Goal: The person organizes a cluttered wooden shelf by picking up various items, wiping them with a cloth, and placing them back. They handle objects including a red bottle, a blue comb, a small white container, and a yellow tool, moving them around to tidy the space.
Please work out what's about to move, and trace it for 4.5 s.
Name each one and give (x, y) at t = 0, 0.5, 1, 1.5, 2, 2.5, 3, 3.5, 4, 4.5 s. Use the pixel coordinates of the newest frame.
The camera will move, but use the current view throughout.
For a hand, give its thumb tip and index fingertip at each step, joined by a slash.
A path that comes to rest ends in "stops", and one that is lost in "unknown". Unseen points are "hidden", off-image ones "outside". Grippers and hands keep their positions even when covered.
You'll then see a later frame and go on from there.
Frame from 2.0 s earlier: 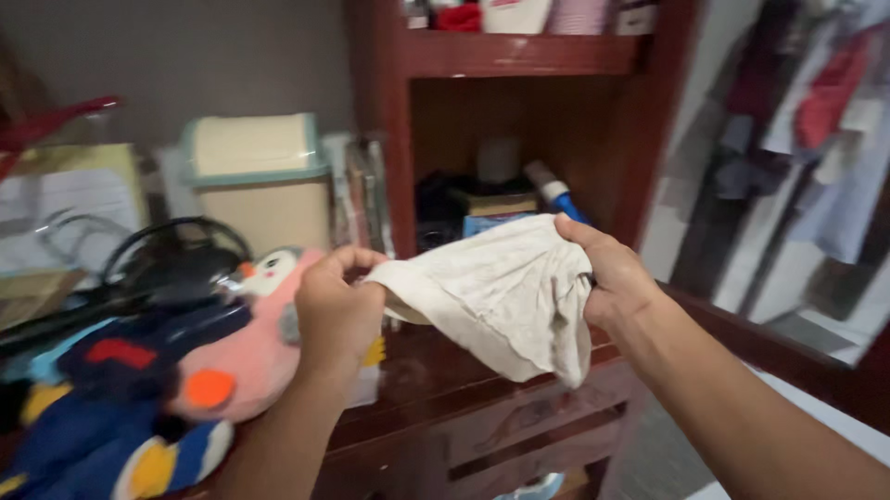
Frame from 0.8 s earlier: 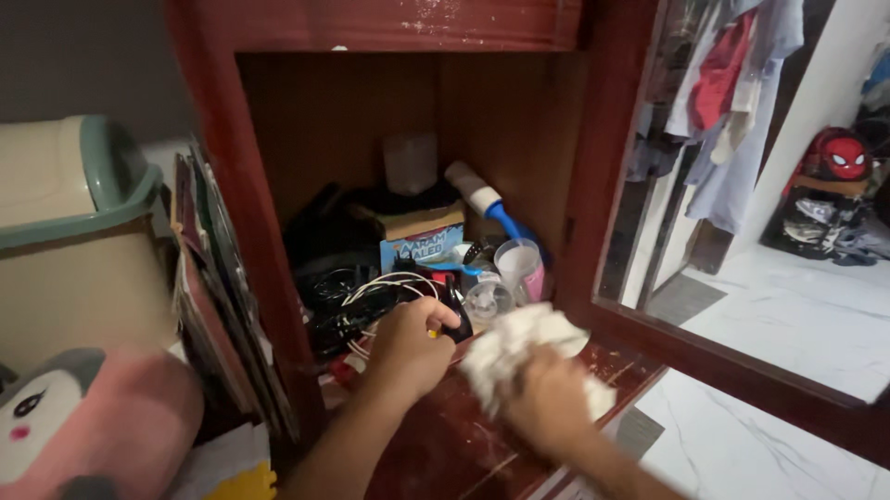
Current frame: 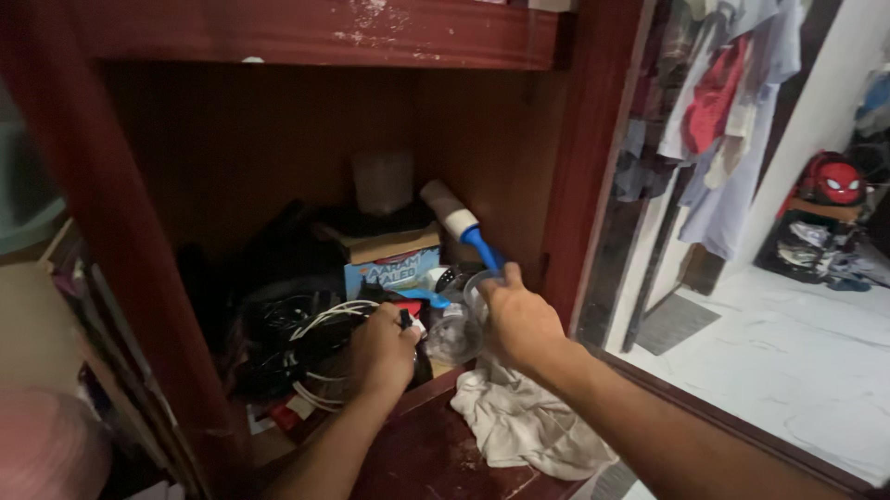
white charging cable: (331, 333) (314, 324) (330, 323) (302, 364) (276, 392) (189, 435) (145, 462) (164, 487) (205, 467) outside
black computer mouse: (414, 361) (395, 345) (372, 419) outside hidden hidden hidden outside stops
red pouch: hidden hidden (379, 350) (362, 408) (304, 472) outside outside outside stops
clear plastic cup: (451, 335) (436, 334) (430, 354) (423, 372) (413, 347) (375, 325) (261, 439) (272, 479) (312, 484) outside
plastic cup with pink base: (481, 296) (460, 295) (496, 317) (474, 317) (469, 316) (432, 301) (304, 457) (356, 493) outside outside
left hand: (419, 328)/(403, 322) (372, 295)/(380, 309) (345, 333)/(355, 328) (338, 428)/(332, 421) outside/(253, 492) outside outside outside/(181, 499) outside outside
right hand: (493, 326)/(483, 293) (451, 344)/(452, 305) (436, 368)/(404, 277) (432, 379)/(387, 334) (410, 385)/(397, 332) (382, 371)/(365, 320) outside/(230, 475) outside outside outside

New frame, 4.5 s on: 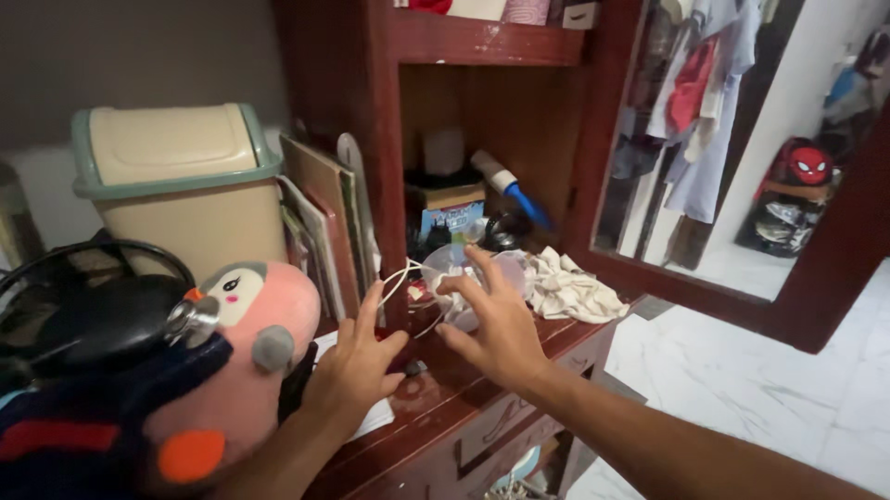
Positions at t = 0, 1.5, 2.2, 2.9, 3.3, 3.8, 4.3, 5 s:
white charging cable: (400, 282) (400, 282) (400, 282) (400, 282) (400, 282) (341, 271) (296, 297) (296, 262)
clear plastic cup: (452, 282) (384, 344) (358, 339) (358, 339) (331, 344) (285, 374) hidden hidden
plastic cup with pink base: (512, 274) hidden hidden (460, 336) (449, 349) (416, 358) (391, 348) (399, 335)
black eyeglasses: hidden hidden hidden hidden (460, 269) (434, 274) (359, 280) (330, 250)
left hand: (397, 385)/(406, 340) (499, 306)/(493, 282) (467, 347)/(469, 338) (435, 349)/(453, 314) (421, 366)/(442, 315) (377, 369)/(381, 346) (350, 407)/(337, 322) (368, 371)/(349, 263)
right hand: (443, 330)/(445, 292) (428, 409)/(421, 377) (481, 379)/(471, 340) (420, 297)/(428, 253) (452, 272)/(459, 272) (403, 314)/(413, 311) (350, 365)/(362, 342) (370, 403)/(411, 311)

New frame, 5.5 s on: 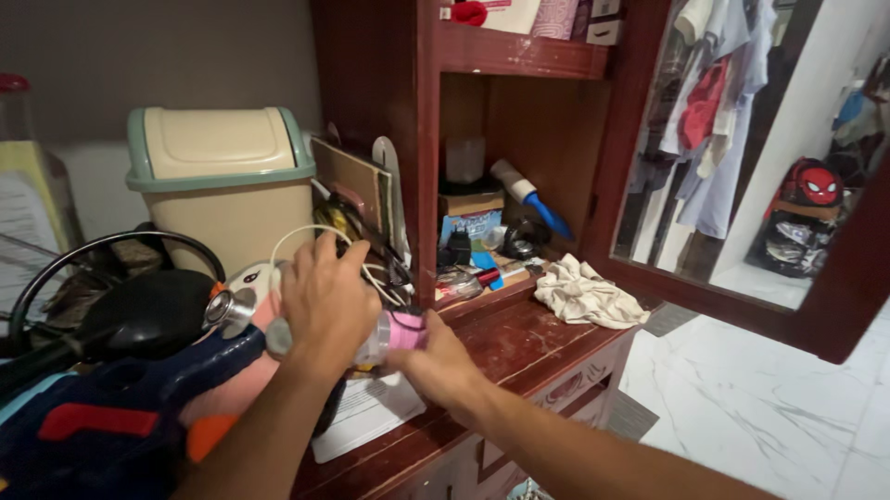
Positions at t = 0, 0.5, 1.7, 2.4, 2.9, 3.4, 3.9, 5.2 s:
white charging cable: (317, 243) (312, 238) (365, 246) stops
clear plastic cup: (370, 340) (368, 334) (337, 332) (337, 332) hidden hidden hidden hidden
plastic cup with pink base: (402, 332) (388, 324) (384, 343) stops
black eyeglasses: (364, 250) (372, 242) (384, 269) stops
red perfume bottle: (476, 282) (476, 282) (476, 282) (490, 260) (485, 236) (469, 238) (493, 235) (462, 245)
blue comb: (487, 267) (487, 267) (487, 267) (487, 267) (487, 267) (495, 251) (524, 227) (517, 265)
left hand: (360, 288)/(364, 245) (350, 266)/(340, 204) (507, 312)/(501, 267) (494, 261)/(482, 251) (498, 230)/(480, 221) (483, 232)/(463, 222) (507, 244)/(492, 224) (492, 237)/(465, 211)
right hand: (386, 361)/(402, 323) (363, 358)/(415, 298) (535, 279)/(544, 254) (536, 281)/(541, 270) (524, 261)/(524, 250) (491, 281)/(506, 257) (518, 238)/(514, 237) (500, 287)/(487, 283)

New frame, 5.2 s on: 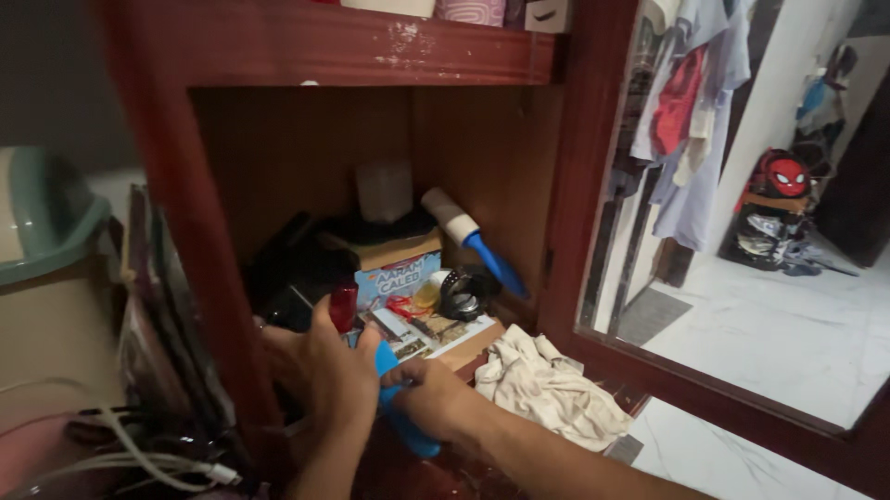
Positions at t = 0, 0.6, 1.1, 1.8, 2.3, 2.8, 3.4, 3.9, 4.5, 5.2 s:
red perfume bottle: (343, 331) (308, 335) (305, 340) (314, 331) (313, 349) stops
blue comb: (399, 396) (389, 382) (400, 435) (454, 442) stops
small white container: (432, 289) (432, 289) (432, 289) (432, 289) (432, 289) (432, 289) (432, 289) (432, 289) (432, 289) (452, 271)
left hand: (374, 332)/(329, 294) (343, 341)/(257, 314) (321, 333)/(241, 333) (323, 341)/(281, 298) (375, 294)/(370, 262) (432, 298)/(419, 285) (431, 289)/(412, 272) (440, 274)/(433, 276) (425, 286)/(419, 285) (442, 277)/(447, 266)
right hand: (394, 402)/(378, 391) (350, 452)/(337, 436) (373, 497)/(351, 472) (416, 428)/(399, 336) (438, 399)/(431, 326) (470, 343)/(462, 300) (473, 302)/(456, 264) (489, 313)/(471, 284) stops

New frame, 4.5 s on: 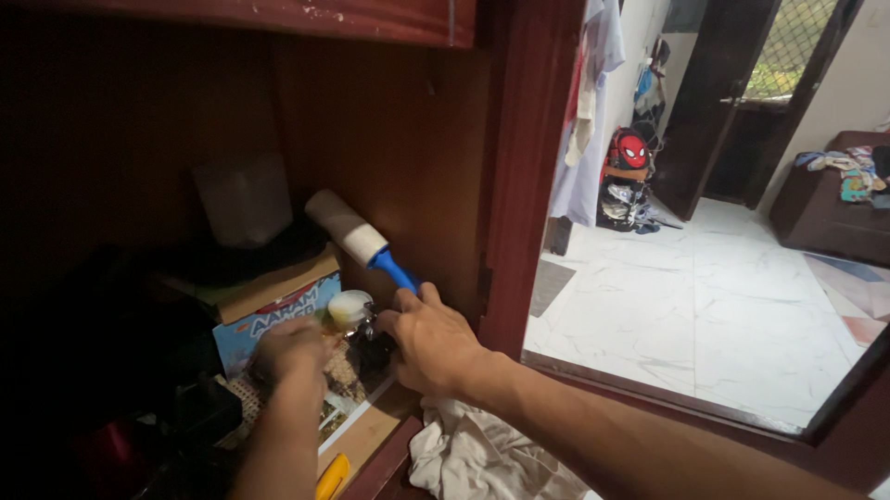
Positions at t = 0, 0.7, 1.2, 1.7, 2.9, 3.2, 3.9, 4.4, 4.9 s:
small white container: (349, 310) (355, 301) (353, 303) (355, 306) (363, 379) (386, 410) (371, 411) (382, 405) (365, 402)
small clear round lid: hidden hidden hidden hidden (376, 367) (437, 348) (406, 445) (403, 412) (387, 424)
left hand: (320, 327)/(312, 327) (342, 315)/(347, 299) (356, 319)/(355, 296) (359, 321)/(350, 282) (384, 425)/(322, 318) (418, 456)/(329, 352) (434, 497)/(379, 411) (433, 477)/(394, 427) (332, 380)/(370, 441)
right hand: (401, 362)/(380, 325) (407, 366)/(385, 329) (403, 366)/(380, 325) (409, 368)/(389, 331) (398, 354)/(402, 365) (459, 322)/(468, 327) (413, 487)/(421, 460) (422, 404)/(406, 386) (394, 402)/(374, 405)

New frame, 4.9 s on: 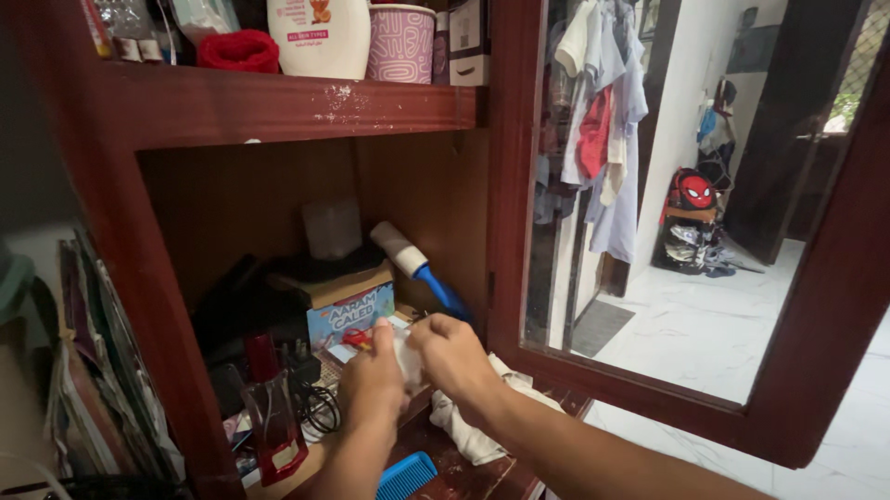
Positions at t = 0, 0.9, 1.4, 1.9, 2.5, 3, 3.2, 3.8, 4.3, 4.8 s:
white cloth: (470, 428) (470, 428) (470, 428) (478, 413) (481, 375) (458, 341) (452, 387) (420, 351) (403, 353) (410, 338)
small white container: (403, 358) (387, 370) (370, 393) hidden hidden hidden hidden hidden hidden hidden
small clear round lid: (410, 351) (389, 365) (373, 391) hidden hidden hidden hidden hidden hidden hidden
black wristwatch: hidden (423, 342) (395, 352) (404, 389) stops
left hand: (380, 319)/(401, 369) (371, 342)/(369, 362) (345, 375)/(340, 369) (397, 342)/(393, 330) (455, 341)/(424, 309) (422, 331)/(423, 320) (411, 335)/(397, 331) (383, 360)/(385, 349) (373, 368)/(366, 366) (375, 344)/(371, 332)
right hand: (413, 331)/(404, 339) (440, 364)/(431, 345) (402, 392)/(399, 387) (472, 429)/(458, 381) (486, 372)/(480, 347) (458, 348)/(457, 315) (433, 371)/(440, 360) (400, 336)/(406, 329) (410, 363)/(416, 361) (393, 354)/(378, 333)

